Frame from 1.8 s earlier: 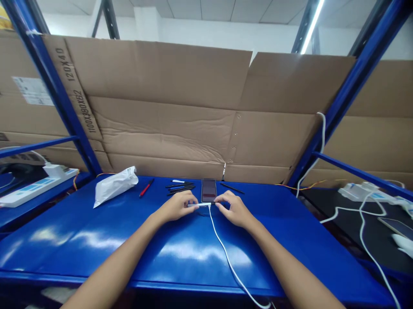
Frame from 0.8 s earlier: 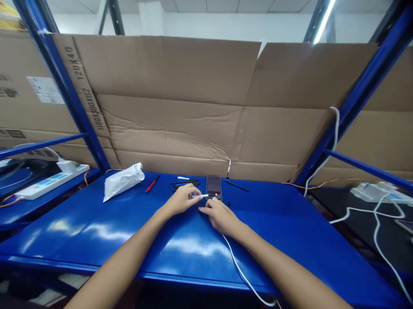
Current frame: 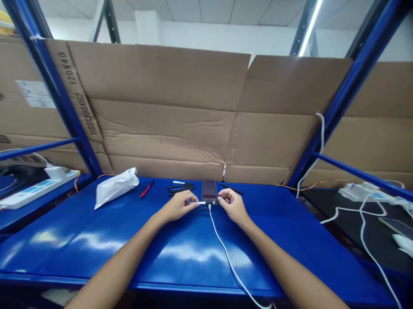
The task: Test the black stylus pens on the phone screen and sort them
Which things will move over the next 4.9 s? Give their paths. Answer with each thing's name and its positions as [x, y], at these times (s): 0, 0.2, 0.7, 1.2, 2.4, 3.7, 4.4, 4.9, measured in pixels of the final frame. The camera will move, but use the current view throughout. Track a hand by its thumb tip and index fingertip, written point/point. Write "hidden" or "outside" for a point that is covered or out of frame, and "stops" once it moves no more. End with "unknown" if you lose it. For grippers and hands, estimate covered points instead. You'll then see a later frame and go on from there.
right hand: [218, 197]/[219, 196] [215, 198]/[217, 196] [213, 200]/[212, 200] [219, 195]/[217, 199] [223, 196]/[222, 199] [217, 202]/[215, 203] [229, 209]/[221, 207] [219, 206]/[217, 205]

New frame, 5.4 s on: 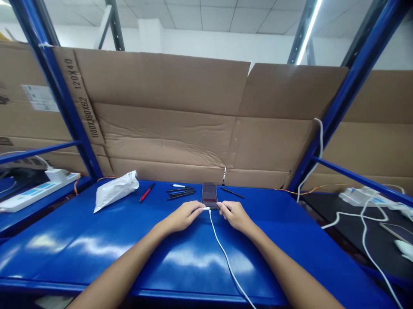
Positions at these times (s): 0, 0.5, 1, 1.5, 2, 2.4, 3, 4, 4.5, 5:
white pen with black grip: [208, 209] [208, 208] [208, 208] [207, 206] [208, 207] [205, 202] [207, 200] [185, 198] [180, 198] [180, 198]
black pen: [233, 193] [233, 193] [233, 193] [233, 193] [233, 193] [233, 193] [233, 193] [237, 190] [206, 209] [208, 203]
left hand: [204, 209]/[208, 212] [203, 207]/[207, 210] [203, 208]/[207, 211] [203, 206]/[206, 209] [204, 208]/[209, 208] [201, 196]/[199, 184] [200, 195]/[200, 191] [177, 197]/[179, 192] [200, 212]/[206, 209] [199, 203]/[204, 202]
right hand: [218, 203]/[221, 217] [218, 203]/[221, 214] [216, 206]/[222, 217] [217, 203]/[218, 210] [219, 199]/[226, 216] [214, 203]/[221, 224] [218, 198]/[222, 216] [244, 188]/[244, 191] [220, 196]/[223, 211] [218, 200]/[219, 209]

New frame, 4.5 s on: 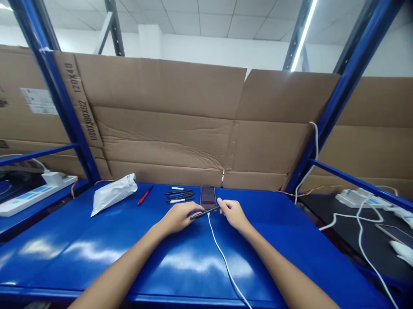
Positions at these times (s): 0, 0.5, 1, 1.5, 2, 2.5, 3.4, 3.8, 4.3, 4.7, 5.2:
black pen: [205, 212] [206, 205] [206, 208] [206, 209] [204, 208] [191, 204] [187, 207] [196, 214] [205, 211] [200, 205] [206, 211]
thin pen refill: hidden hidden hidden hidden hidden [217, 200] [193, 217] [193, 217] [193, 217] [193, 217] hidden
left hand: [199, 214]/[205, 212] [197, 205]/[202, 204] [199, 208]/[202, 209] [199, 209]/[200, 211] [195, 202]/[193, 213] [186, 195]/[179, 208] [192, 204]/[192, 202] [198, 206]/[196, 206] [200, 205]/[199, 206] [194, 199]/[193, 201] [199, 211]/[202, 207]
right hand: [218, 198]/[222, 214] [216, 203]/[218, 212] [214, 205]/[215, 212] [213, 208]/[214, 212] [216, 208]/[214, 208] [224, 200]/[225, 203] [223, 211]/[217, 211] [219, 216]/[216, 213] [209, 216]/[208, 217] [214, 222]/[212, 214] [214, 213]/[213, 217]

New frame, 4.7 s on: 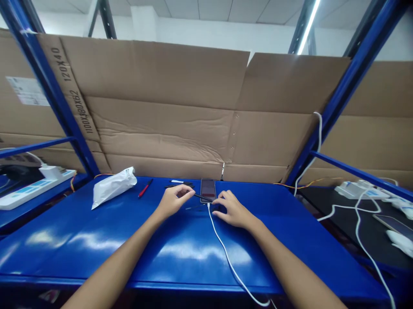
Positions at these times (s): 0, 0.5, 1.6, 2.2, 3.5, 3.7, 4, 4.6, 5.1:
black pen: [201, 197] [206, 203] [218, 193] [207, 196] [209, 195] stops
left hand: [194, 192]/[193, 193] [200, 203]/[202, 200] [198, 198]/[197, 196] [199, 196]/[200, 193] [197, 197]/[195, 198] [198, 198]/[196, 198] [198, 199]/[198, 199] [198, 200]/[196, 201] [199, 199]/[199, 198]
right hand: [214, 213]/[212, 206] [215, 205]/[213, 209] [215, 201]/[215, 202] [214, 205]/[212, 206] [222, 197]/[218, 195] stops

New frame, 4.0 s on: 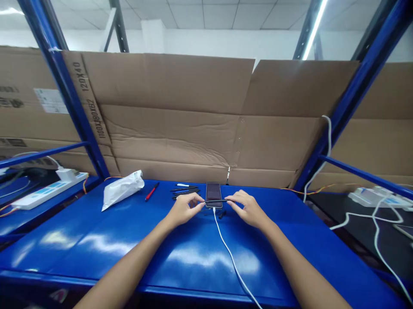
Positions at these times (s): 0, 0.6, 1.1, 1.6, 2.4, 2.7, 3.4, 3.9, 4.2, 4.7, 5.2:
black pen: [216, 201] [216, 202] [216, 201] [216, 203] [216, 200] [216, 198] [215, 200] [216, 200] [214, 204] [211, 224] [217, 224]
left hand: [204, 204]/[203, 204] [203, 205]/[202, 206] [205, 204]/[205, 203] [206, 204]/[206, 202] [206, 199]/[202, 196] [204, 198]/[202, 195] [204, 200]/[200, 197] [205, 200]/[201, 197] [207, 205]/[204, 201] [205, 226]/[207, 225] [207, 215]/[208, 218]
right hand: [229, 202]/[224, 200] [229, 202]/[224, 201] [228, 202]/[223, 201] [227, 204]/[222, 203] [228, 201]/[223, 200] [229, 200]/[224, 198] [227, 200]/[231, 212] [227, 202]/[223, 201] [226, 205]/[221, 204] [220, 222]/[220, 221] [218, 214]/[217, 214]

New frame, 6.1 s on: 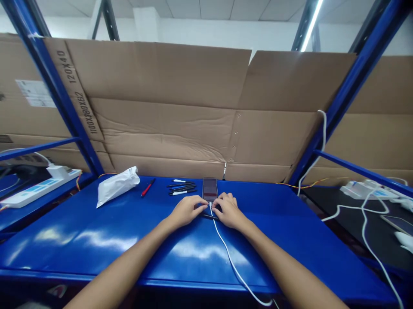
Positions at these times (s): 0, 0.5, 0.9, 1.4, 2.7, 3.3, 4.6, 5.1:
small black pen tip piece: [218, 208] [218, 208] [212, 200] [211, 202] hidden hidden hidden hidden
left hand: [207, 207]/[209, 207] [207, 202]/[211, 204] [208, 203]/[211, 203] [209, 205]/[211, 204] [202, 206]/[203, 206] [194, 202]/[195, 206] [200, 203]/[200, 205] [201, 205]/[201, 207]
right hand: [214, 209]/[213, 209] [220, 194]/[215, 190] [214, 198]/[215, 200] [213, 201]/[213, 202] [218, 203]/[217, 204] [215, 206]/[215, 207] [214, 205]/[214, 206] [216, 201]/[215, 202]

